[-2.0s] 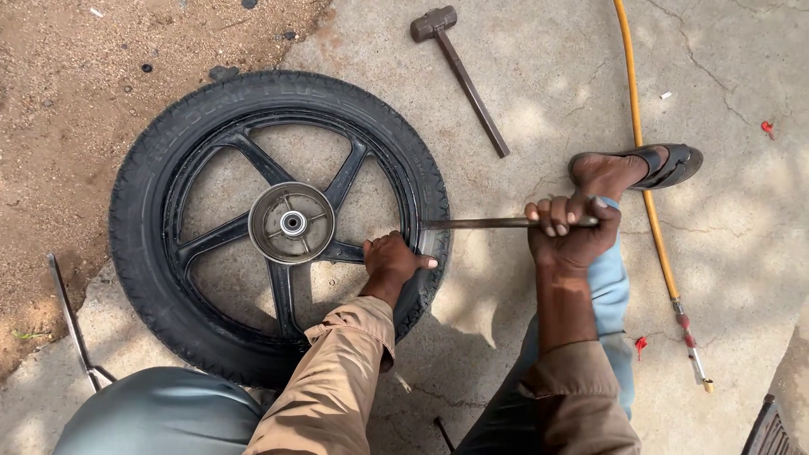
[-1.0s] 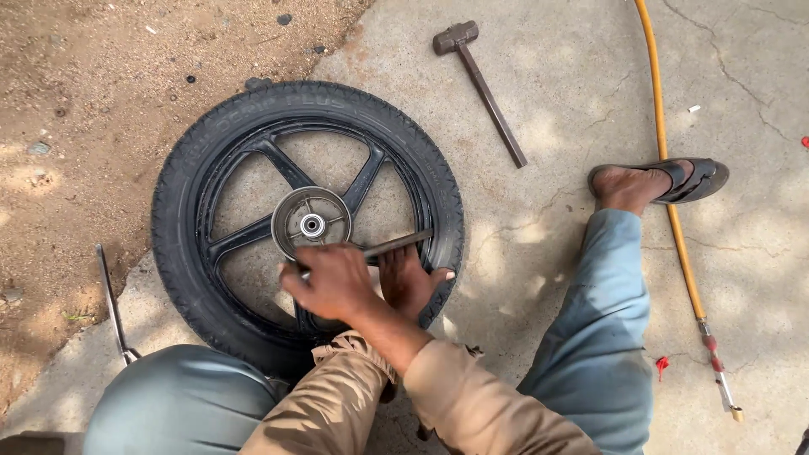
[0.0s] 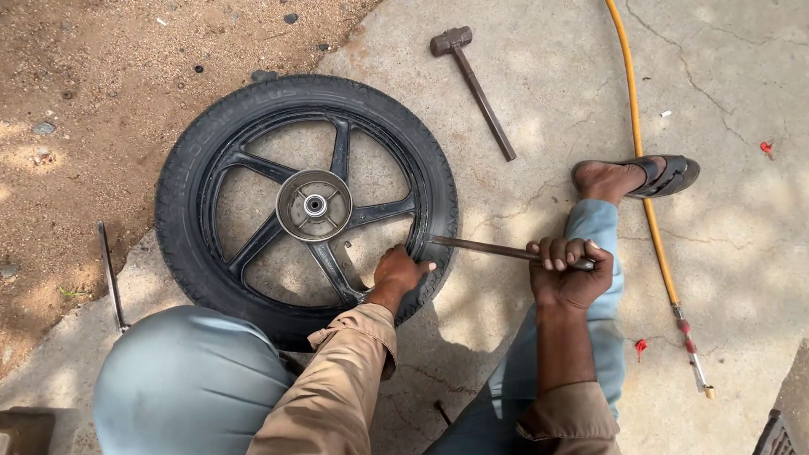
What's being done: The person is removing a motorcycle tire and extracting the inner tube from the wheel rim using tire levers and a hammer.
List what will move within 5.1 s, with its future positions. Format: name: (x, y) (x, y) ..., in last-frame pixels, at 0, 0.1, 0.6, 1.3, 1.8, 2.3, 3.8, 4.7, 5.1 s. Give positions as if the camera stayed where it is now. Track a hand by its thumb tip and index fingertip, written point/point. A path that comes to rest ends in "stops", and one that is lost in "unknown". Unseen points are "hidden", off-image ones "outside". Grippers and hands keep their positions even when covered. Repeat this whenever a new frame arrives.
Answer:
motorcycle wheel with black tire: (312, 207) (311, 213) (303, 218) (310, 204) (317, 204) (304, 202) (303, 191) (310, 218) (322, 220)
flat steel tire lever: (512, 252) (517, 257) (507, 256) (407, 206) (342, 259) (456, 254) (479, 268) (482, 301) (482, 301)
left hand: (435, 266)/(400, 251) (437, 270)/(402, 259) (436, 268)/(417, 267) (371, 259)/(367, 261) (397, 277)/(384, 261) (410, 298)/(390, 258) (405, 302)/(388, 257) (401, 204)/(369, 166) (333, 182)/(297, 157)
right hand: (594, 243)/(578, 262) (603, 251)/(585, 268) (593, 249)/(572, 265) (408, 181)/(406, 206) (257, 295)/(285, 290) (491, 188)/(485, 206) (528, 187)/(513, 209) (428, 290)/(427, 288) (409, 282)/(409, 276)

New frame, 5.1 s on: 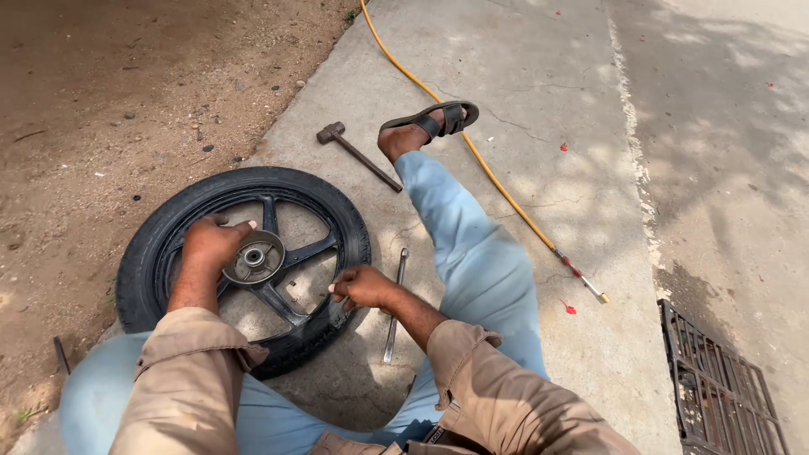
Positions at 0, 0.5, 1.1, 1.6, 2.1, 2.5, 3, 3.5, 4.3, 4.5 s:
motorcycle wheel with black tire: (250, 263) (247, 266) (280, 296) (294, 296) (277, 303) (285, 300) (287, 303) (284, 283) (279, 274) (294, 291)
left hand: (251, 226)/(223, 223) (175, 218)/(147, 223) (185, 276)/(127, 265) (172, 283)/(148, 278) (176, 281)/(131, 274) (170, 287)/(135, 280) (178, 298)/(134, 280) (177, 345)/(129, 345) (177, 330)/(150, 348) (188, 403)/(177, 417)
right hand: (330, 289)/(332, 291) (290, 310)/(293, 319) (212, 259)/(216, 265) (198, 244)/(191, 254) (188, 268)/(186, 270) (196, 291)/(200, 292) (240, 302)/(240, 309) (287, 405)/(291, 402) (290, 347)/(294, 342) (292, 335)/(296, 331)

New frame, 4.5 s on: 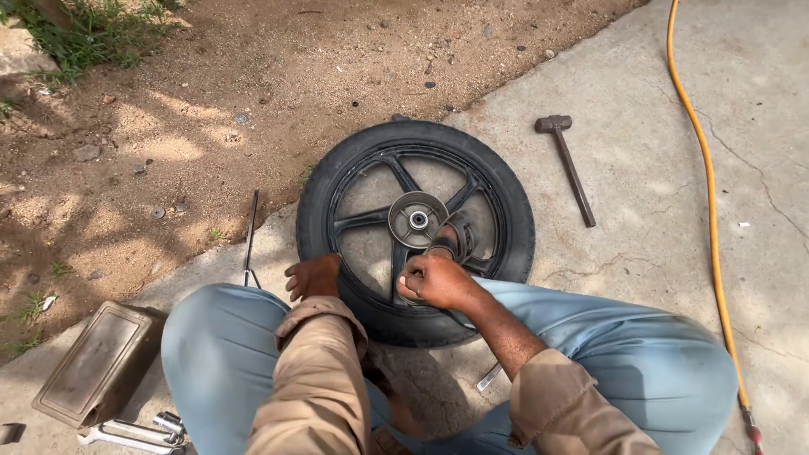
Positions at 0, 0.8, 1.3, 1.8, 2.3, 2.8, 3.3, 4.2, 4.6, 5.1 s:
motorcycle wheel with black tire: (417, 226) (417, 231) (416, 232) (409, 236) (417, 232) (412, 230) (413, 231) (414, 231) (409, 214) (411, 203)
black rubber inner tube: hidden hidden hidden hidden hidden (352, 165) (359, 166) (437, 220) (429, 225) (442, 208)
left hand: (299, 267)/(288, 272) (336, 205)/(287, 176) (315, 197)/(293, 182) (327, 193)/(290, 177) (322, 193)/(294, 175) (323, 195)/(295, 176) (319, 185)/(294, 172) (332, 181)/(298, 158) (449, 188)/(410, 192) (429, 211)/(422, 208)
right hand: (404, 279)/(408, 275) (362, 223)/(362, 227) (347, 174)/(340, 177) (339, 185)/(338, 180) (343, 197)/(345, 200) (356, 188)/(365, 202) (368, 166)/(373, 161) (474, 273)/(463, 255) (482, 270)/(473, 263) (527, 250)/(517, 240)

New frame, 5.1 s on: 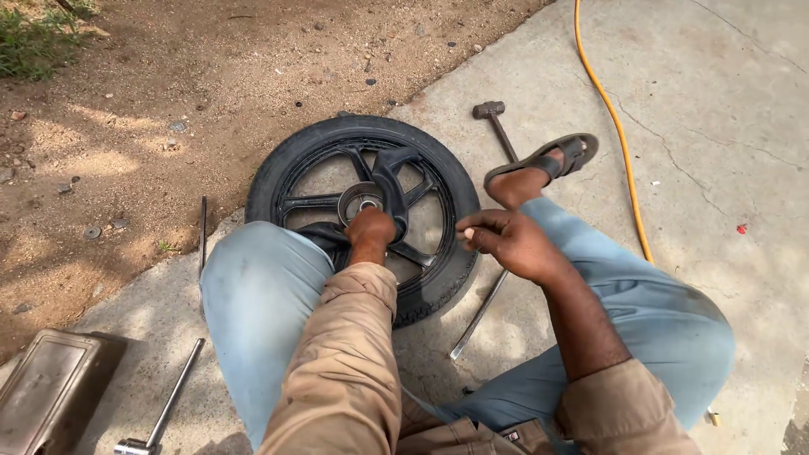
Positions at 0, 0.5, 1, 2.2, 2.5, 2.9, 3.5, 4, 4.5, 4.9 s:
motorcycle wheel with black tire: (364, 215) (354, 214) (354, 232) (372, 224) (372, 224) (372, 224) (372, 224) (372, 224) (376, 239) (367, 246)
black rubber inner tube: (393, 215) (376, 197) (381, 226) (383, 240) (383, 240) (402, 213) (359, 211) (397, 257) (399, 244) (383, 229)
left hand: (382, 222)/(376, 221) (367, 208)/(357, 212) (368, 237)/(356, 240) (350, 219)/(338, 212) (355, 229)/(336, 224) (412, 243)/(384, 227) (346, 213)/(343, 217) (341, 278)/(321, 270) (378, 303)/(334, 285) (400, 286)/(370, 292)
right hand: (471, 234)/(461, 228) (440, 266)/(443, 265) (390, 321)/(392, 316) (568, 279)/(573, 288) (593, 284)/(592, 290) (576, 241)/(571, 247) (385, 235)/(389, 240) (410, 255)/(407, 248) (454, 280)/(483, 292) (456, 243)/(486, 229)

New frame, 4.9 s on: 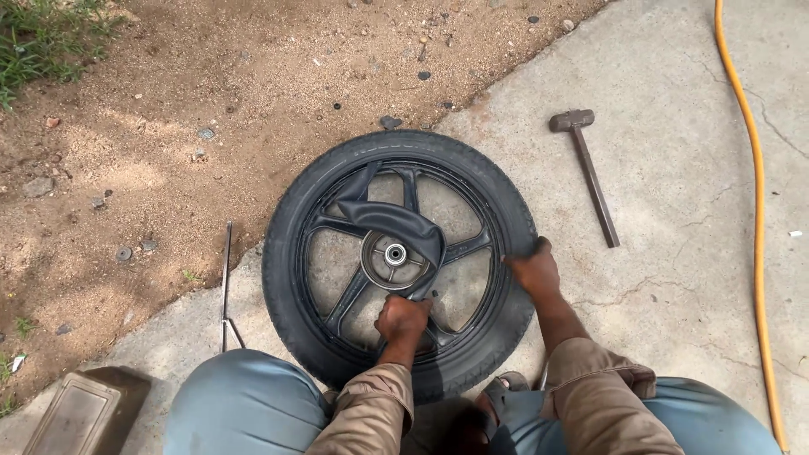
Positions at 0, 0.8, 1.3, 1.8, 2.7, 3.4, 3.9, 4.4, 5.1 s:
motorcycle wheel with black tire: (398, 259) (408, 260) (411, 248) (411, 248) (413, 253) (414, 246) (409, 252) (413, 254) (430, 251)
black rubber inner tube: (421, 234) (405, 221) (403, 210) (404, 222) (446, 308) (459, 261) (426, 256) (429, 259) (432, 264)
left hand: (432, 301)/(400, 301) (424, 288)/(353, 270) (400, 288)/(367, 264) (411, 283)/(356, 260) (431, 293)/(359, 254) (423, 283)/(371, 264) (396, 296)/(345, 251) (396, 297)/(363, 270) (383, 285)/(373, 268)
right hand: (503, 259)/(543, 244) (491, 270)/(495, 250) (326, 276)/(328, 229) (345, 249)/(345, 237) (453, 344)/(456, 327) (495, 289)/(491, 273) (400, 276)/(406, 253) (348, 277)/(351, 245) (346, 284)/(355, 276)

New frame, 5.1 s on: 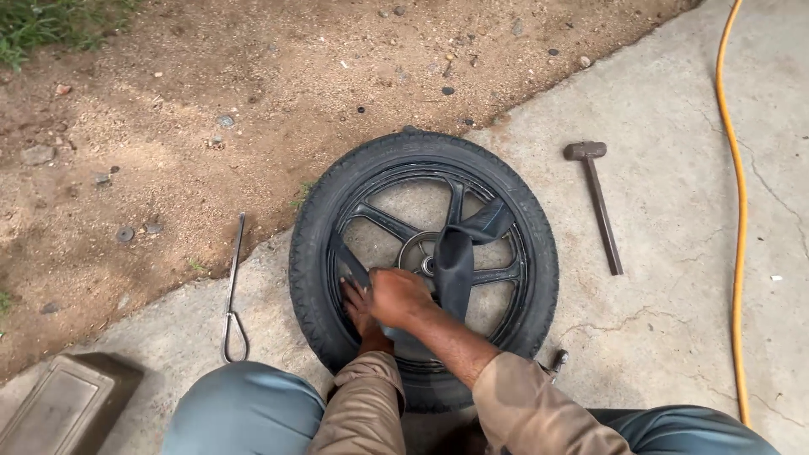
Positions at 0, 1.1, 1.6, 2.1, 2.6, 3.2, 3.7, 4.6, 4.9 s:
motorcycle wheel with black tire: (426, 267) (441, 269) (445, 267) (444, 268) (441, 267) (429, 262) stops
black rubber inner tube: (449, 281) (440, 313) (445, 317) (445, 292) (445, 263) (445, 263) (444, 274) (438, 284) (446, 275)
left hand: (377, 299)/(367, 280) (415, 297)/(376, 265) (412, 305)/(378, 263) (435, 304)/(381, 267) (457, 296)/(404, 253) (441, 294)/(412, 258) (439, 288)/(407, 264) (431, 281)/(401, 253) (426, 284)/(400, 256)
right hand: (369, 295)/(375, 288) (403, 304)/(418, 295) (406, 306)/(420, 303) (419, 270)/(430, 262) (406, 251)/(420, 237) (385, 265)/(405, 256) (407, 270)/(418, 259) (410, 279)/(430, 277) (408, 274)/(426, 268)

